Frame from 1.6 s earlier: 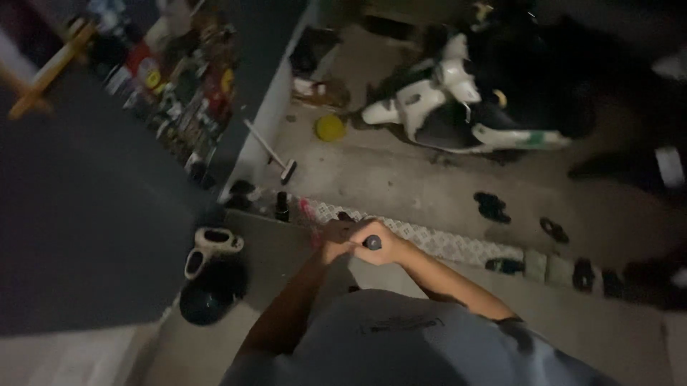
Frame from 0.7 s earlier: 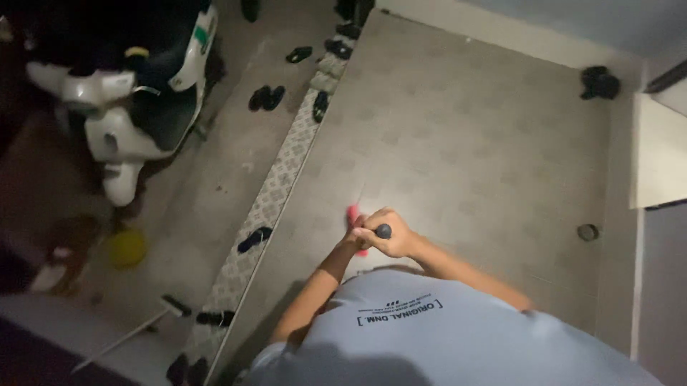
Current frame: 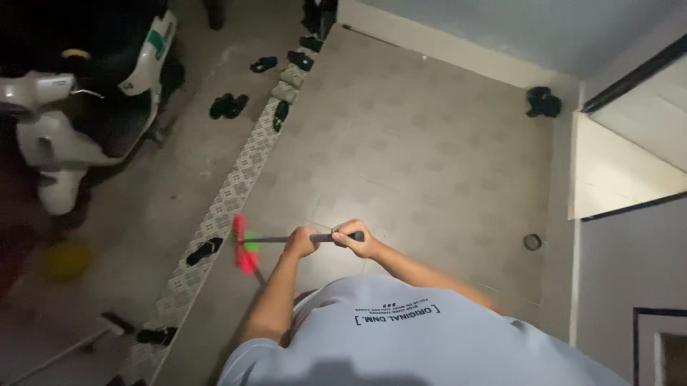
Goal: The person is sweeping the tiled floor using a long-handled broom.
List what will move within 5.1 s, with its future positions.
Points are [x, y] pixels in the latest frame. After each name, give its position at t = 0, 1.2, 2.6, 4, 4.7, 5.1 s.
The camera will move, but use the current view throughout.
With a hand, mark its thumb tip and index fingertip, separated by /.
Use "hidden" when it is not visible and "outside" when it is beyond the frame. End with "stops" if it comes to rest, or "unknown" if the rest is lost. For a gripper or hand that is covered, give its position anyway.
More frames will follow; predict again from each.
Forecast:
long-handled broom with red and green head: [281, 239] [307, 212] [342, 177] [397, 101] [288, 74] [332, 64]
left hand: [316, 239]/[316, 238] [351, 224]/[346, 222] [383, 189]/[379, 188] [409, 128]/[402, 131] [328, 104]/[327, 104] [355, 97]/[355, 88]
right hand: [334, 235]/[346, 244] [377, 216]/[386, 233] [390, 160]/[405, 177] [390, 87]/[404, 103] [347, 65]/[357, 81] [313, 37]/[323, 52]

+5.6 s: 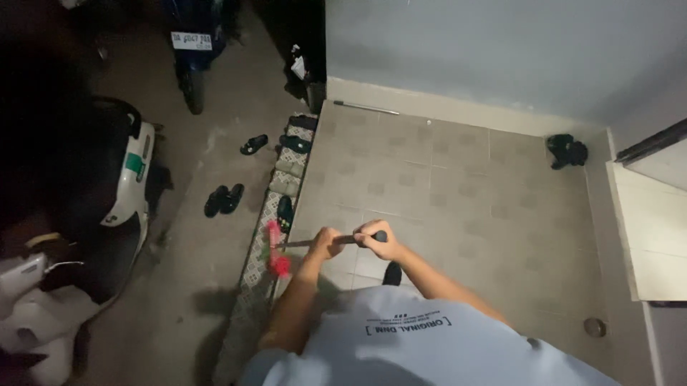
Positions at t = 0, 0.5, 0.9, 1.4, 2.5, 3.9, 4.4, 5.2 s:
long-handled broom with red and green head: [306, 243] [369, 213] [407, 187] [356, 184] [307, 162] [417, 80] [397, 94] [397, 62]
left hand: [345, 244]/[341, 245] [401, 214]/[398, 216] [412, 193]/[409, 192] [387, 188]/[381, 193] [345, 168]/[340, 171] [407, 114]/[403, 110] [402, 96]/[399, 97] [397, 85]/[394, 87]
right hand: [357, 236]/[372, 244] [424, 197]/[435, 206] [424, 170]/[437, 176] [433, 165]/[441, 176] [374, 140]/[378, 151] [449, 31]/[460, 44] [428, 56]/[438, 65] [429, 9]/[435, 23]

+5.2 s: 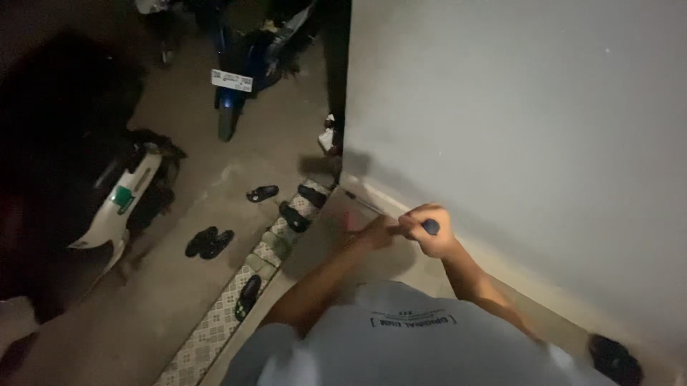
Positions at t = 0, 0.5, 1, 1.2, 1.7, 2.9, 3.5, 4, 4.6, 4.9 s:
long-handled broom with red and green head: [370, 229] [335, 225] [320, 234] [339, 262] [414, 349] outside outside [455, 330] outside outside
left hand: [378, 232]/[375, 232] [358, 217]/[351, 218] [352, 233]/[349, 231] [360, 251]/[354, 247] [392, 304]/[384, 300] [397, 338]/[390, 338] [436, 348]/[428, 346] [435, 298]/[429, 304] outside outside
right hand: [404, 218]/[411, 233] [369, 211]/[373, 220] [389, 221]/[401, 224] [399, 236]/[413, 233] [421, 278]/[428, 271] [444, 347]/[448, 323] [490, 369]/[497, 355] [546, 369]/[547, 347] outside outside

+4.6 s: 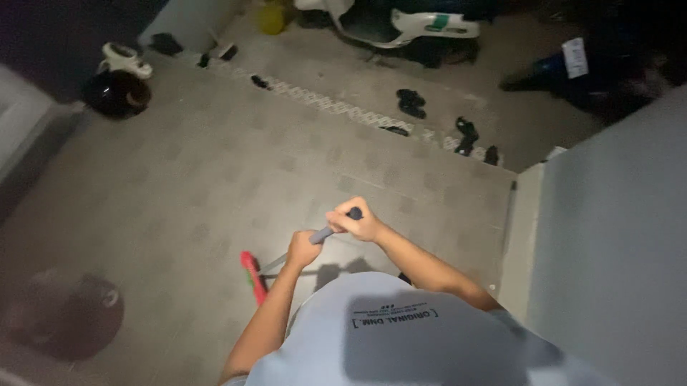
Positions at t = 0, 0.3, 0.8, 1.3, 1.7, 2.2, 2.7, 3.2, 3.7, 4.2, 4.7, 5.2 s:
long-handled broom with red and green head: [286, 258] [231, 286] [259, 209] [210, 225] [197, 220] [171, 153] [57, 237] [86, 243] [135, 169] [130, 157] [91, 188] [55, 162]
left hand: [321, 239]/[319, 242] [275, 265]/[274, 269] [296, 221]/[291, 222] [260, 214]/[259, 217] [246, 210]/[245, 210] [217, 172]/[215, 175] [143, 218]/[148, 223] [153, 222]/[155, 227] [187, 179]/[190, 177] [191, 162]/[191, 162] [152, 183]/[148, 176] [113, 175]/[117, 168]
right hand: [332, 215]/[344, 230] [266, 255]/[282, 264] [233, 243]/[253, 245] [239, 187]/[255, 197] [223, 181]/[237, 190] [118, 176]/[140, 178] [24, 192]/[56, 203] [84, 199]/[110, 208] [87, 170]/[109, 174] [94, 120]/[122, 127] [94, 145]/[117, 150] outside/[17, 179]

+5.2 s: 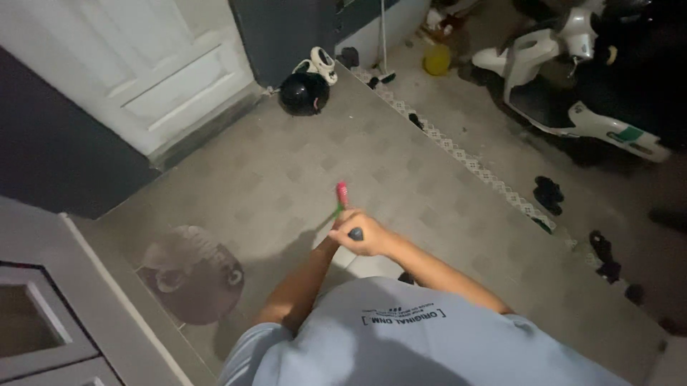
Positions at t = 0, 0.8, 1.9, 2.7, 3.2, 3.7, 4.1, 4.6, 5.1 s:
long-handled broom with red and green head: [345, 212] [236, 228] [263, 116] [169, 124] [144, 118] [101, 154] [155, 121] [234, 44] [184, 88]
left hand: [360, 226]/[364, 220] [280, 220]/[275, 226] [299, 136]/[293, 136] [209, 126]/[208, 124] [201, 140]/[194, 141] [151, 162]/[150, 158] [196, 130]/[197, 126] [256, 65]/[256, 63] [220, 96]/[214, 104]
right hand: [332, 237]/[350, 242] [278, 211]/[288, 218] [268, 90]/[276, 96] [153, 106]/[173, 109] [91, 83]/[116, 87] [127, 114]/[135, 118] [176, 82]/[188, 85] [208, 11]/[225, 16] [188, 12]/[209, 18]

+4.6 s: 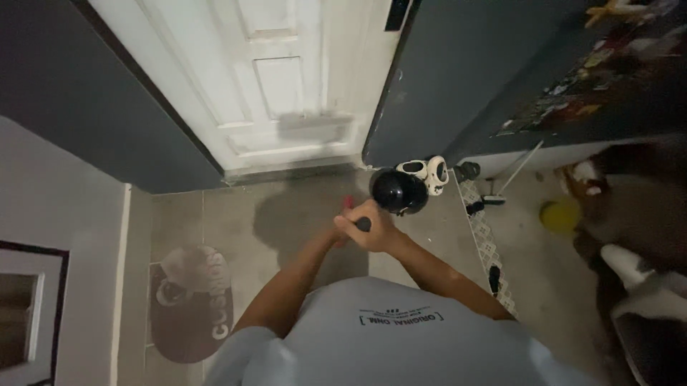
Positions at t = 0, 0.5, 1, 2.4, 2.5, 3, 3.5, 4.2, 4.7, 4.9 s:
long-handled broom with red and green head: [352, 222] [263, 252] [150, 228] [255, 208] [276, 210] [364, 205] [324, 223] [312, 267] [322, 283] [338, 286]
left hand: [366, 228]/[369, 220] [305, 239]/[295, 238] [203, 228]/[205, 217] [296, 211]/[295, 207] [314, 212]/[310, 211] [383, 212]/[380, 211] [351, 224]/[347, 221] [342, 267]/[339, 257] [350, 285]/[349, 274] [363, 288]/[362, 276]
right hand: [338, 222]/[356, 230] [312, 214]/[333, 226] [191, 215]/[211, 223] [290, 191]/[297, 198] [316, 191]/[324, 199] [387, 194]/[400, 203] [385, 202]/[389, 208] [361, 280]/[375, 284] [373, 312]/[389, 312] [392, 313]/[406, 314]

